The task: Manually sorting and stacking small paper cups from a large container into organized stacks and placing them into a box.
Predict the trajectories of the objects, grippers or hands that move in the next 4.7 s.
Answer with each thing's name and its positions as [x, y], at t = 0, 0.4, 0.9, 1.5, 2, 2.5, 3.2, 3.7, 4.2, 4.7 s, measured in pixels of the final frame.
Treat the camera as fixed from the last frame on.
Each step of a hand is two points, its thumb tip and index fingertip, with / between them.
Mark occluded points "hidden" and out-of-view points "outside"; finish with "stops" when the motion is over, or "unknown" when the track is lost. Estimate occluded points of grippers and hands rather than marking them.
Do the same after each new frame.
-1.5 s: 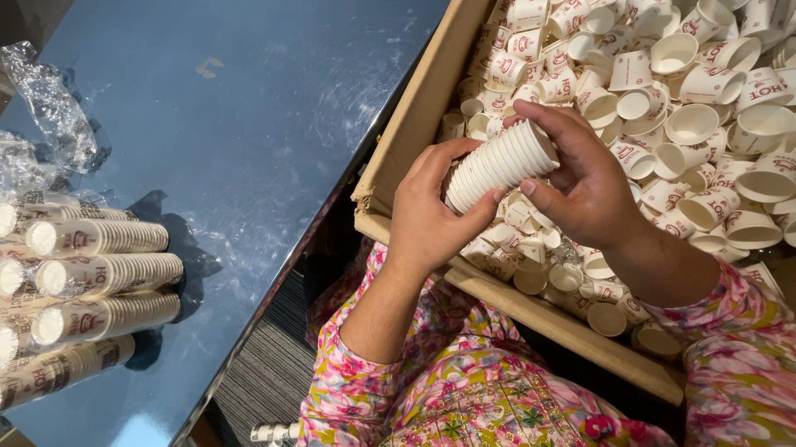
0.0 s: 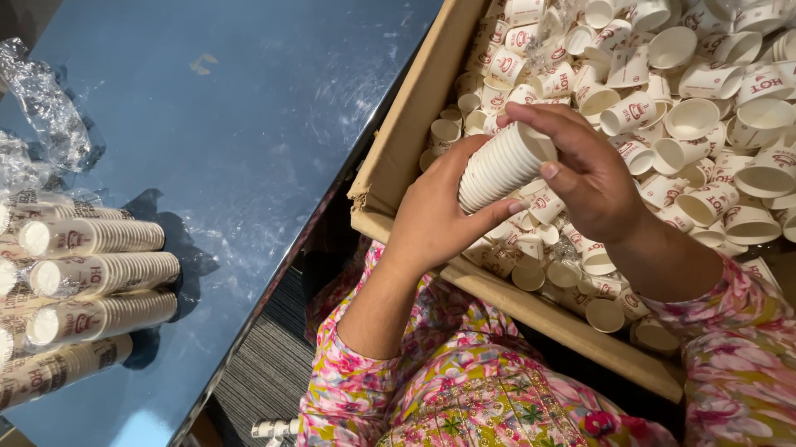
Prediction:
tall stack of paper cups: [504, 168] [474, 148] [473, 148] [482, 146] [481, 145] [478, 150] [475, 144] [476, 150] [482, 144] [483, 153]
left hand: [520, 206]/[490, 141] [492, 179]/[462, 132] [490, 178]/[454, 134] [492, 182]/[460, 131] [490, 182]/[460, 131] [487, 182]/[458, 137] [485, 177]/[456, 133] [487, 182]/[454, 141] [484, 183]/[455, 136] [491, 191]/[460, 144]
right hand: [551, 160]/[522, 105] [511, 144]/[505, 127] [555, 86]/[583, 57] [535, 126]/[543, 97] [526, 128]/[517, 117] [537, 131]/[525, 124] [524, 109]/[542, 79] [521, 132]/[512, 127] [523, 119]/[519, 86] [587, 102]/[590, 93]

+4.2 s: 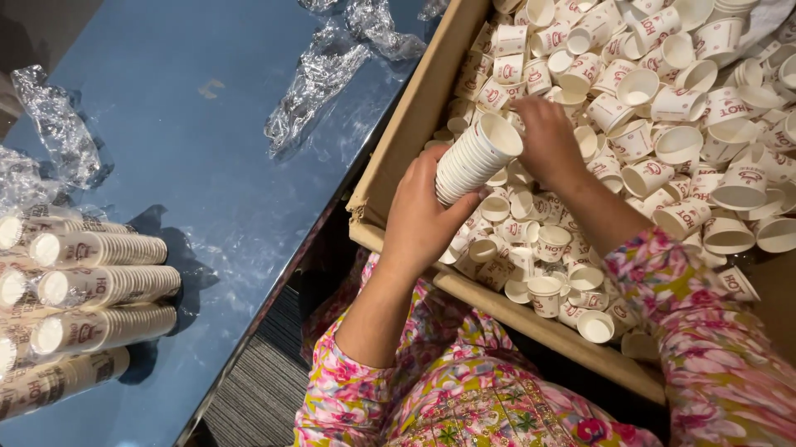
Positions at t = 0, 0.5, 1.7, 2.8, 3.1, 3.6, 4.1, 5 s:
tall stack of paper cups: [475, 159] [476, 167] [475, 157] [452, 188] [453, 191] [465, 187] [589, 101] [641, 51]
clear plastic sleeve: [311, 94] [311, 94] [311, 94] [311, 94] [311, 94] [306, 107] [401, 74] [512, 215]
left hand: [477, 195]/[450, 151] [485, 203]/[454, 158] [484, 193]/[447, 149] [410, 176]/[385, 137] [309, 117]/[290, 97] [299, 84]/[285, 67] [369, 88]/[327, 38] [517, 167]/[519, 141]
right hand: [515, 137]/[511, 106] [571, 120]/[574, 112] [581, 94]/[608, 62] [443, 235]/[479, 134] [442, 238]/[482, 140] [455, 226]/[496, 133] [532, 164]/[717, 79] [599, 103]/outside

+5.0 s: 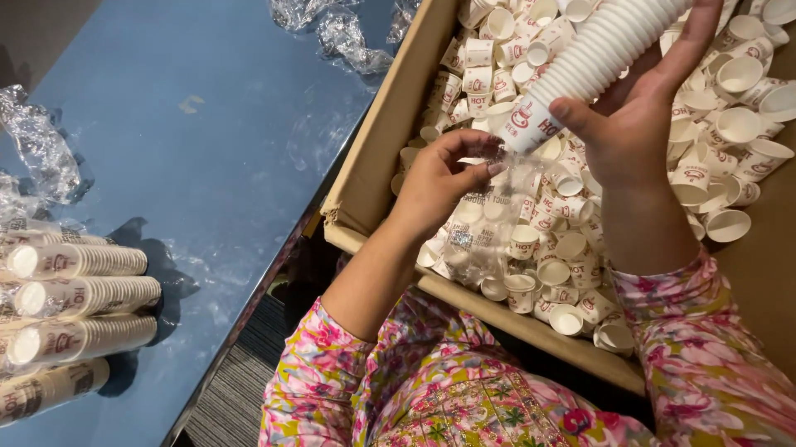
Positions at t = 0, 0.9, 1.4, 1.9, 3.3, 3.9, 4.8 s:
tall stack of paper cups: [595, 60] [550, 100] [488, 164] [484, 178] [483, 185] [483, 181] [492, 244]
clear plastic sleeve: [488, 214] [469, 216] [474, 179] [482, 180] [494, 176] [483, 180] [493, 243]
left hand: [491, 168]/[492, 145] [495, 168]/[497, 129] [489, 160]/[480, 117] [504, 180]/[507, 160] [473, 177]/[488, 155] [487, 186]/[481, 142] [469, 149]/[462, 154]
right hand: [560, 105]/[697, 7] [524, 156]/[644, 49] [520, 158]/[523, 152] [487, 177]/[488, 115] [534, 144]/[529, 139] [485, 202]/[503, 190] [488, 153]/[475, 153]

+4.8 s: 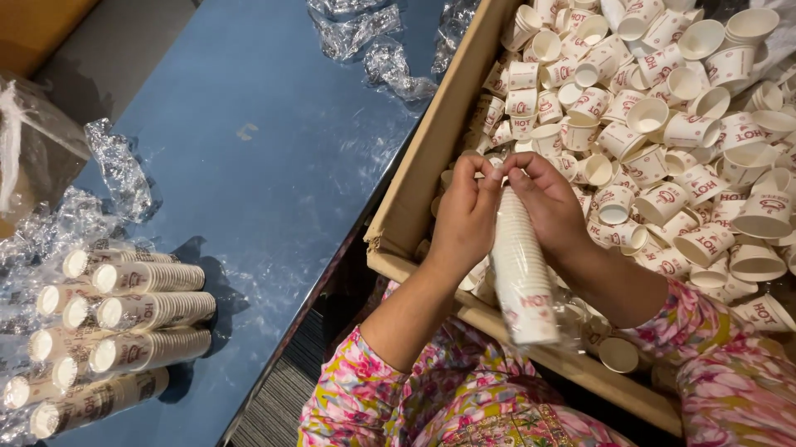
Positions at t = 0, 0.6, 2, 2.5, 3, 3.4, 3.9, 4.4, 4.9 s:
tall stack of paper cups: [521, 261] [565, 231] [196, 422] [174, 410] [185, 394] [186, 380] [147, 378] hidden hidden
clear plastic sleeve: [521, 261] [565, 231] [196, 422] [174, 410] [185, 394] [186, 380] [147, 378] hidden hidden
left hand: [496, 168]/[489, 172] [568, 274]/[599, 208] [211, 420]/[151, 435] [197, 415]/outside outside/[100, 423] [100, 432]/[96, 406] outside [480, 197]/[473, 166] [513, 195]/[499, 162]
right hand: [516, 171]/[504, 171] [560, 198]/[526, 181] [375, 265]/[353, 248] [371, 264]/[353, 252] [352, 274]/[337, 261] [350, 273]/[335, 260] [361, 266]/[349, 254] [475, 205]/[471, 195] [609, 162]/[609, 151]

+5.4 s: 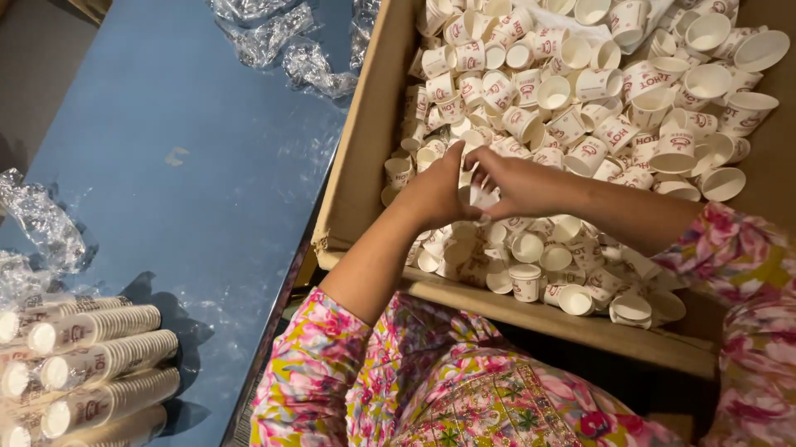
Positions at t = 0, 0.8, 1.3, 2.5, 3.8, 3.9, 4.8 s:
short stack of paper cups: [476, 196] [475, 188] [488, 211] [515, 160] [511, 174] [517, 172] [512, 168]
left hand: [480, 220]/[458, 141] [486, 210]/[457, 140] [490, 241]/[491, 194] [513, 197]/[505, 141] [517, 199]/[502, 117] [524, 198]/[509, 115] [504, 194]/[502, 131]
right hand: [480, 221]/[471, 169] [546, 126]/[544, 121] [540, 156]/[524, 144] [528, 171]/[510, 131] [558, 158]/[554, 137] [548, 165]/[541, 144] [558, 171]/[547, 164]

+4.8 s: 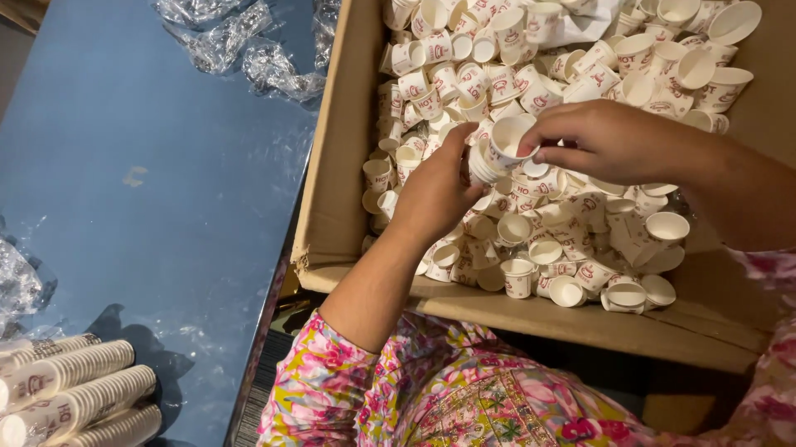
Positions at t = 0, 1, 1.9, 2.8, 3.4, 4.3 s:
left hand: [482, 191]/[472, 124] [482, 199]/[463, 119] [482, 197]/[479, 130] [486, 204]/[491, 130] [486, 202]/[489, 137] [487, 200]/[488, 128]
right hand: [536, 162]/[524, 154] [547, 121]/[538, 104] [576, 161]/[573, 157] [569, 135]/[550, 128] [538, 127]/[517, 119] [537, 145]/[538, 130]

